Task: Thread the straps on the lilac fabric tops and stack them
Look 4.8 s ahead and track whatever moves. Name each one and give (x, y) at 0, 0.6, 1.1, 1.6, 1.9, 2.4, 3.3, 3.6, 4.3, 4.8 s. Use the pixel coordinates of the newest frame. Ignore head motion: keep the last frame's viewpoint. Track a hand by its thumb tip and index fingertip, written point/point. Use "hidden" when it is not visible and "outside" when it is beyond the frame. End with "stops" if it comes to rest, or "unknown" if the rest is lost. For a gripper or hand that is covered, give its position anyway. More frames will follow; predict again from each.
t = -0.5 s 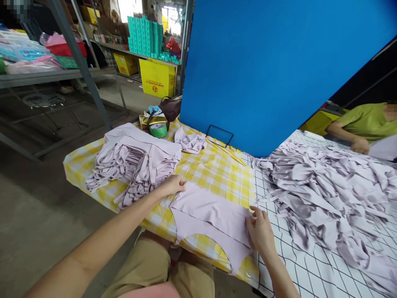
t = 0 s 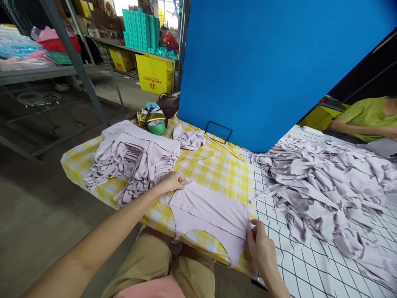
lilac strappy top: (210, 214) (212, 213) (210, 193) (216, 195) (214, 195) (214, 195) (227, 205) (226, 204) (222, 199) (218, 196)
left hand: (182, 188)/(178, 186) (184, 181)/(182, 183) (189, 171)/(191, 161) (194, 196)/(198, 178) (199, 213)/(206, 195) (216, 220)/(222, 205) (237, 279)/(250, 278) outside (232, 272)/(228, 279) (227, 248)/(219, 247)
right hand: (249, 230)/(248, 225) (243, 204)/(248, 211) (244, 189)/(244, 187) (246, 210)/(248, 200) (268, 212)/(268, 212) (218, 264)/(213, 260) outside outside (235, 278)/outside (228, 253)/(222, 243)

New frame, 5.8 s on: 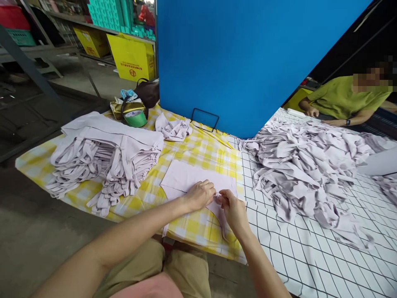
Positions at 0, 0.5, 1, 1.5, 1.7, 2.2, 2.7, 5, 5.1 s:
lilac strappy top: (197, 179) (197, 178) (195, 177) (194, 177) (194, 178) (193, 178) (193, 177) (191, 188) (173, 188)
left hand: (213, 196)/(213, 198) (214, 194)/(213, 196) (212, 194)/(212, 197) (212, 195)/(211, 198) (213, 196)/(211, 197) (212, 196)/(210, 198) (213, 196)/(210, 198) (177, 205)/(184, 188) (177, 205)/(184, 188)
right hand: (224, 197)/(217, 196) (222, 192)/(216, 197) (224, 194)/(216, 196) (223, 192)/(216, 196) (222, 192)/(215, 196) (220, 193)/(213, 194) (216, 191)/(213, 193) unknown

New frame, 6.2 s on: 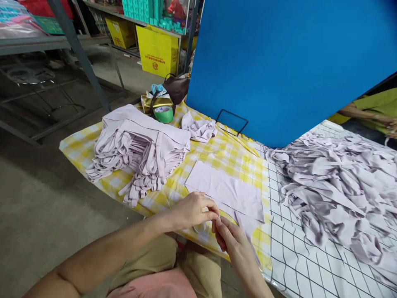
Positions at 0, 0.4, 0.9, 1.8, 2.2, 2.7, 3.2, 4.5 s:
left hand: (218, 215)/(220, 217) (213, 209)/(213, 215) (210, 205)/(206, 211) (209, 188)/(210, 190) (209, 188)/(209, 189) (207, 187)/(207, 190) (197, 190)/(206, 195) (200, 170)/(197, 170)
right hand: (216, 217)/(216, 236) (217, 216)/(217, 214) (212, 211)/(208, 211) (218, 190)/(214, 195) (218, 190)/(215, 195) (215, 189)/(210, 191) (206, 234)/(207, 227) (261, 192)/(262, 194)

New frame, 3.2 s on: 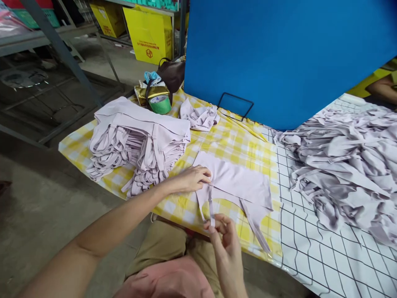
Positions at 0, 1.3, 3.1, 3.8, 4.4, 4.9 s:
lilac strappy top: (233, 184) (231, 184) (142, 120) stops
left hand: (201, 182)/(211, 186) (203, 161)/(200, 161) (124, 88)/(111, 67) (245, 193)/(250, 176) (308, 221)/(313, 191) (328, 154)/(300, 136)
right hand: (212, 226)/(214, 219) (270, 179)/(271, 182) (211, 135)/(213, 125) (309, 172)/(309, 160) outside outside

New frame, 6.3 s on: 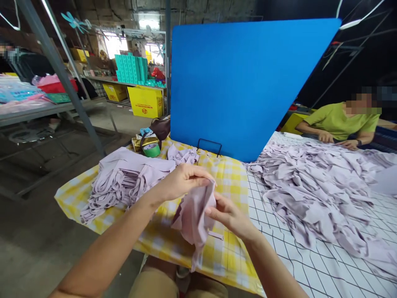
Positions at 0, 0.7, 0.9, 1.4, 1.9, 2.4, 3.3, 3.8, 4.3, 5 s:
lilac strappy top: (197, 212) (216, 194) (228, 177) (236, 169) (238, 177) stops
lilac strappy top: hidden hidden hidden hidden hidden (300, 208) (270, 218) (207, 226) (202, 235) (194, 231)
left hand: (214, 181)/(217, 187) (208, 180)/(209, 188) (209, 203)/(213, 196) (239, 222)/(237, 203) (237, 219)/(239, 206) (239, 235)/(245, 222) (251, 206)/(251, 185) (190, 193)/(193, 195) (214, 200)/(208, 208) (193, 217)/(200, 214)
right hand: (206, 208)/(199, 202) (224, 184)/(221, 182) (243, 171)/(240, 167) (242, 161)/(239, 160) (253, 187)/(246, 181) (298, 194)/(308, 188) (290, 172)/(281, 169) (231, 206)/(229, 204) (211, 214)/(208, 216) (203, 231)/(203, 238)

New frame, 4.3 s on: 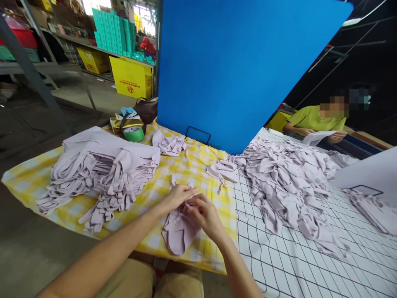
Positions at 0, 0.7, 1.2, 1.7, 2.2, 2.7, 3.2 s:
lilac strappy top: (182, 225) (173, 222) (189, 222) (200, 234) (192, 227) (169, 218) (167, 228)
left hand: (197, 191)/(190, 199) (174, 209)/(181, 206) (181, 201)/(182, 197) (211, 215)/(204, 211) (200, 241)/(204, 202) (180, 186)/(176, 190) (192, 206)/(165, 203)
right hand: (192, 205)/(189, 207) (183, 223)/(183, 229) (214, 220)/(215, 221) (205, 203)/(213, 216) (207, 194)/(210, 206) (189, 218)/(185, 219) (150, 270)/(138, 271)

